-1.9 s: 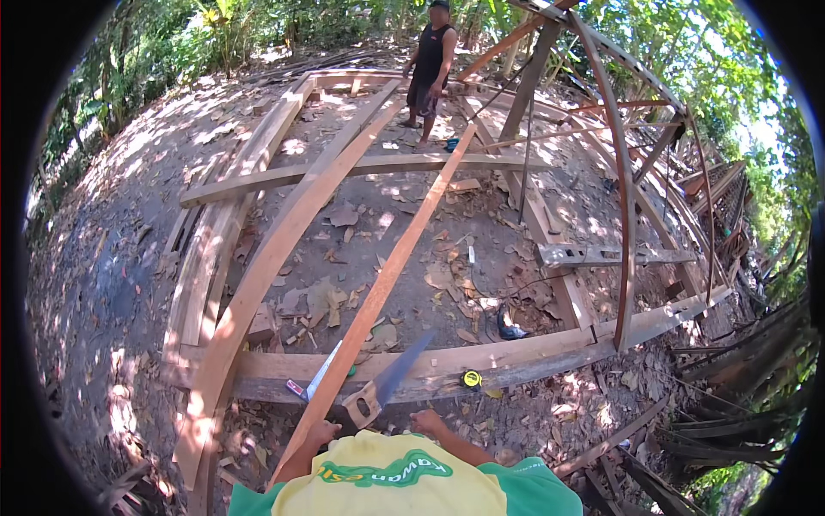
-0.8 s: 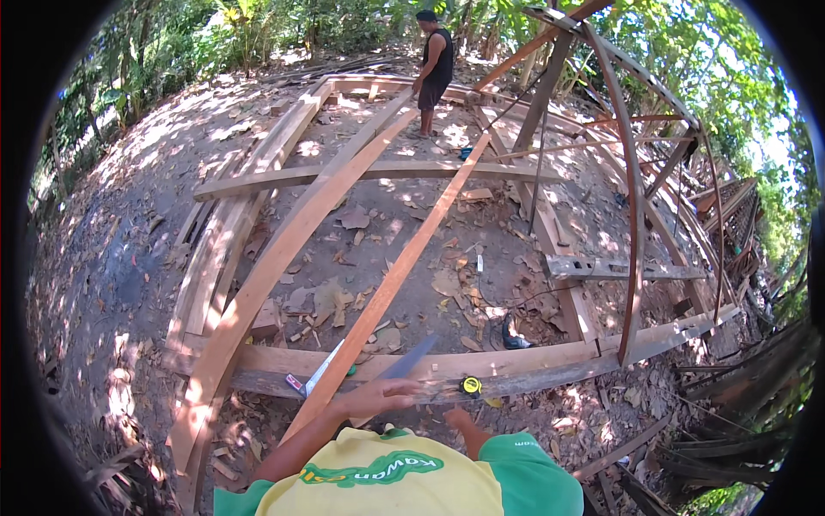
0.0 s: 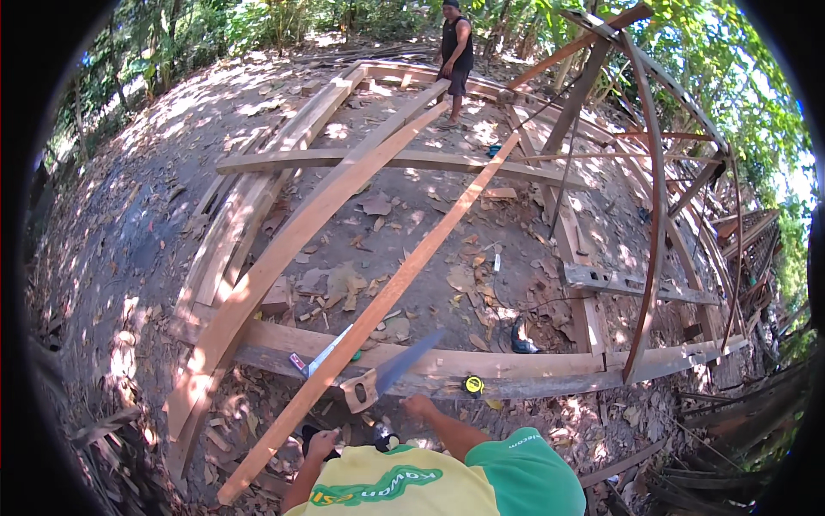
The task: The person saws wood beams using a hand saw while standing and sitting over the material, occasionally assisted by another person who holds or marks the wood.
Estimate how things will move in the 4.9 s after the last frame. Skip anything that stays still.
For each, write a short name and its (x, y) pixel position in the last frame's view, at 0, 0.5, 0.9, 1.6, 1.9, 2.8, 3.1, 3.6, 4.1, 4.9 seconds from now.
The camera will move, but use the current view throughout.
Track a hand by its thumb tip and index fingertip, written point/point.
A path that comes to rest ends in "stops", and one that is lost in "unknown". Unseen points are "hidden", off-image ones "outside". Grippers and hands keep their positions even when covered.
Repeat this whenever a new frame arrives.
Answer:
hand saw with wooden handle: (387, 373) (387, 373) (387, 373) (387, 373) (387, 373) (374, 376) (389, 384) (403, 404) (386, 399) (237, 494)
long narrow reddish wooden plank: (392, 290) (392, 290) (392, 290) (392, 290) (392, 290) (333, 366) (325, 359) (311, 370) (289, 404) (289, 404)
left hand: (338, 427)/(337, 437) (319, 437)/(317, 446) (300, 475)/(298, 479) outside outside (256, 481)/(246, 480) (296, 441)/(287, 447) (293, 435)/(289, 434) outside outside
right hand: (398, 399)/(406, 406) (387, 424)/(394, 426) (368, 470)/(372, 466) (324, 434)/(334, 433) (356, 399)/(369, 393) (350, 403)/(366, 398) (363, 418)/(378, 412) (371, 417)/(389, 421) (358, 407)/(371, 414) (218, 481)/(227, 490)

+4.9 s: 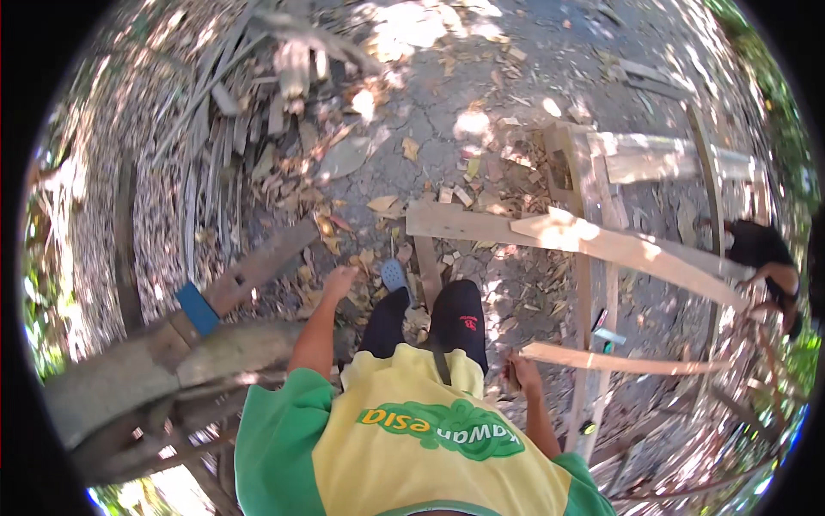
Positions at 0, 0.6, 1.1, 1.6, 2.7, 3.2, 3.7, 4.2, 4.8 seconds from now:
hand saw with wooden handle: (512, 374) (495, 336) (451, 250) (477, 214) (408, 202) (393, 194) (391, 204) (390, 204) (399, 199)
left hand: (356, 265)/(350, 273) (396, 184)/(385, 189) (418, 117)/(409, 115) (416, 172)/(406, 172) (420, 208)/(426, 200) (429, 200)/(436, 198) stops
right hand: (511, 348)/(505, 360) (475, 306)/(477, 316) (419, 281)/(410, 281) (390, 253)/(399, 262) (342, 233)/(355, 239) (326, 234)/(354, 240) (320, 244)/(351, 247) (323, 246)/(351, 248) (331, 241)/(359, 241)

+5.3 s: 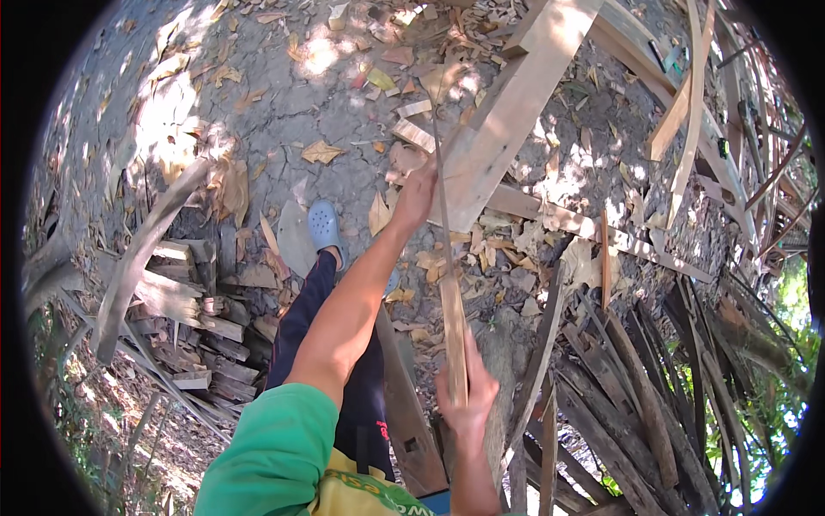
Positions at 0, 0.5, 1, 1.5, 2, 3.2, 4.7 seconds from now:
hand saw with wooden handle: (447, 252) (444, 212) (438, 195) (437, 191) (443, 190) (452, 279) (441, 227)
left hand: (429, 160)/(439, 152) (433, 164)/(440, 157) (435, 166)/(441, 156) (422, 166)/(433, 162) (425, 168)/(433, 178) stops
right hand: (446, 363)/(467, 325) (440, 313)/(462, 275) (439, 285)/(462, 245) (438, 290)/(457, 247) (441, 291)/(461, 247) (453, 375)/(474, 335) (455, 326)/(474, 292)

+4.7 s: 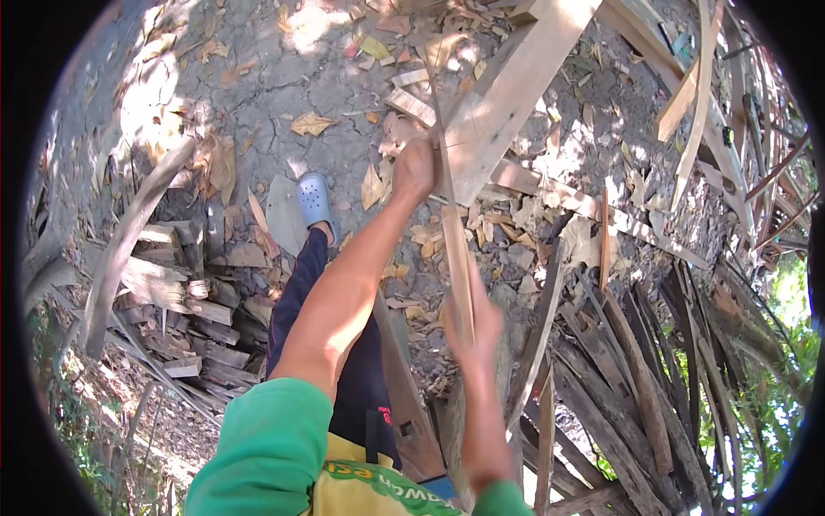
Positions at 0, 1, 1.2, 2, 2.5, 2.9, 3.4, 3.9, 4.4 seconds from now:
hand saw with wooden handle: (449, 200) (463, 156) (459, 275) (455, 158) (456, 173) (453, 168) (453, 168) (461, 201) (456, 161)
right hand: (461, 308)/(483, 272) (461, 255)/(481, 211) (465, 354)/(484, 323) (459, 261)/(478, 220) (463, 280)/(484, 243) (460, 260)/(482, 221) (444, 250)/(476, 212) (459, 290)/(486, 254) (448, 260)/(479, 214)

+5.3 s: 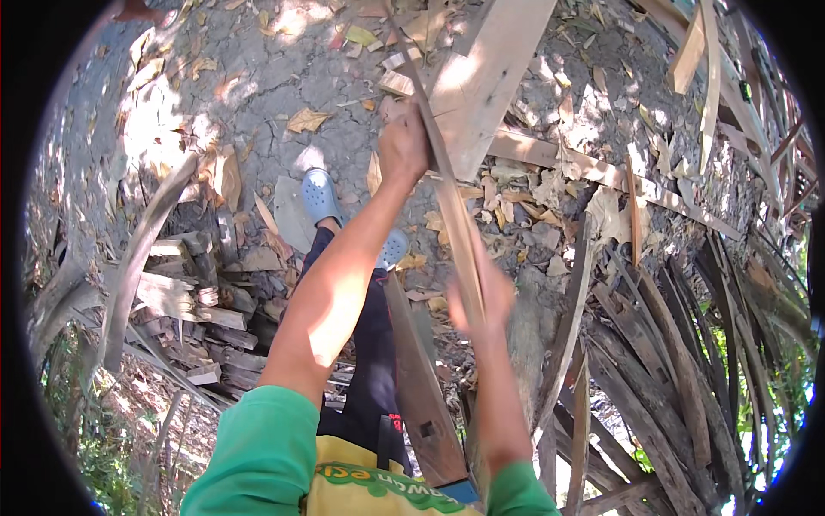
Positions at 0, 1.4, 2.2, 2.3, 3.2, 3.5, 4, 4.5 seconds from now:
hand saw with wooden handle: (446, 178) (453, 212) (439, 123) (435, 132) (436, 161) (462, 246) (593, 284) (495, 359)
left hand: (412, 98)/(420, 125) (409, 99)/(413, 131) (403, 106)/(415, 127) (395, 105)/(407, 126) (402, 103)/(414, 120) (397, 108)/(400, 119) (345, 198)/(337, 181) (156, 228)/(157, 240)
right hand: (458, 291)/(475, 245) (470, 320)/(482, 274) (465, 247)/(477, 207) (461, 260)/(475, 223) (453, 271)/(479, 225) (479, 331)/(493, 304) (541, 386)/(570, 367) (463, 325)/(463, 331)

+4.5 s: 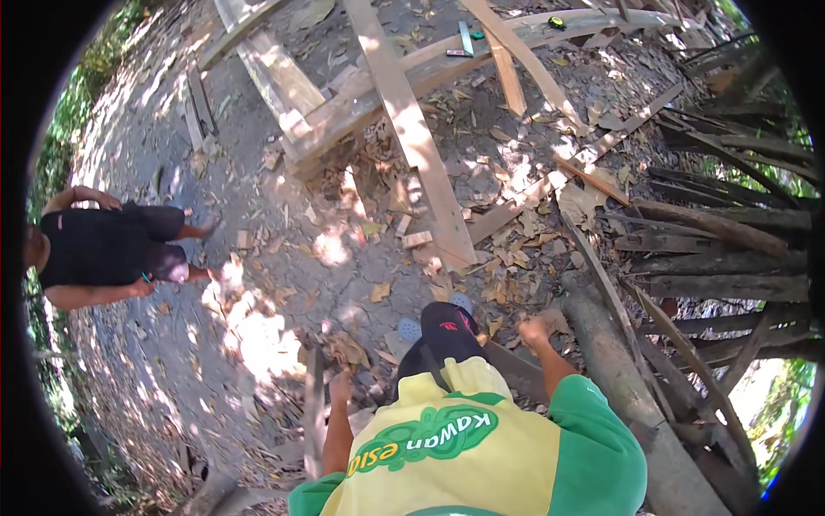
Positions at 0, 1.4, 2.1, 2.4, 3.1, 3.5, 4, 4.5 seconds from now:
hand saw with wooden handle: (548, 322) (406, 275) (344, 232) (339, 215) (321, 223) (369, 222) (393, 237) (399, 239)
left hand: (353, 366)/(354, 374) (410, 97)/(417, 93) (414, 95)/(419, 92) (413, 104)/(424, 98) (413, 168)/(439, 161) (424, 210)/(459, 201) (428, 212)/(460, 203) (451, 228)/(465, 218)
right hand: (520, 319)/(524, 322) (396, 281)/(395, 283) (330, 223)/(327, 221) (314, 200)/(318, 206) (298, 211)/(300, 214) (333, 208)/(335, 211) (354, 221)/(361, 230) (365, 224)/(373, 239)

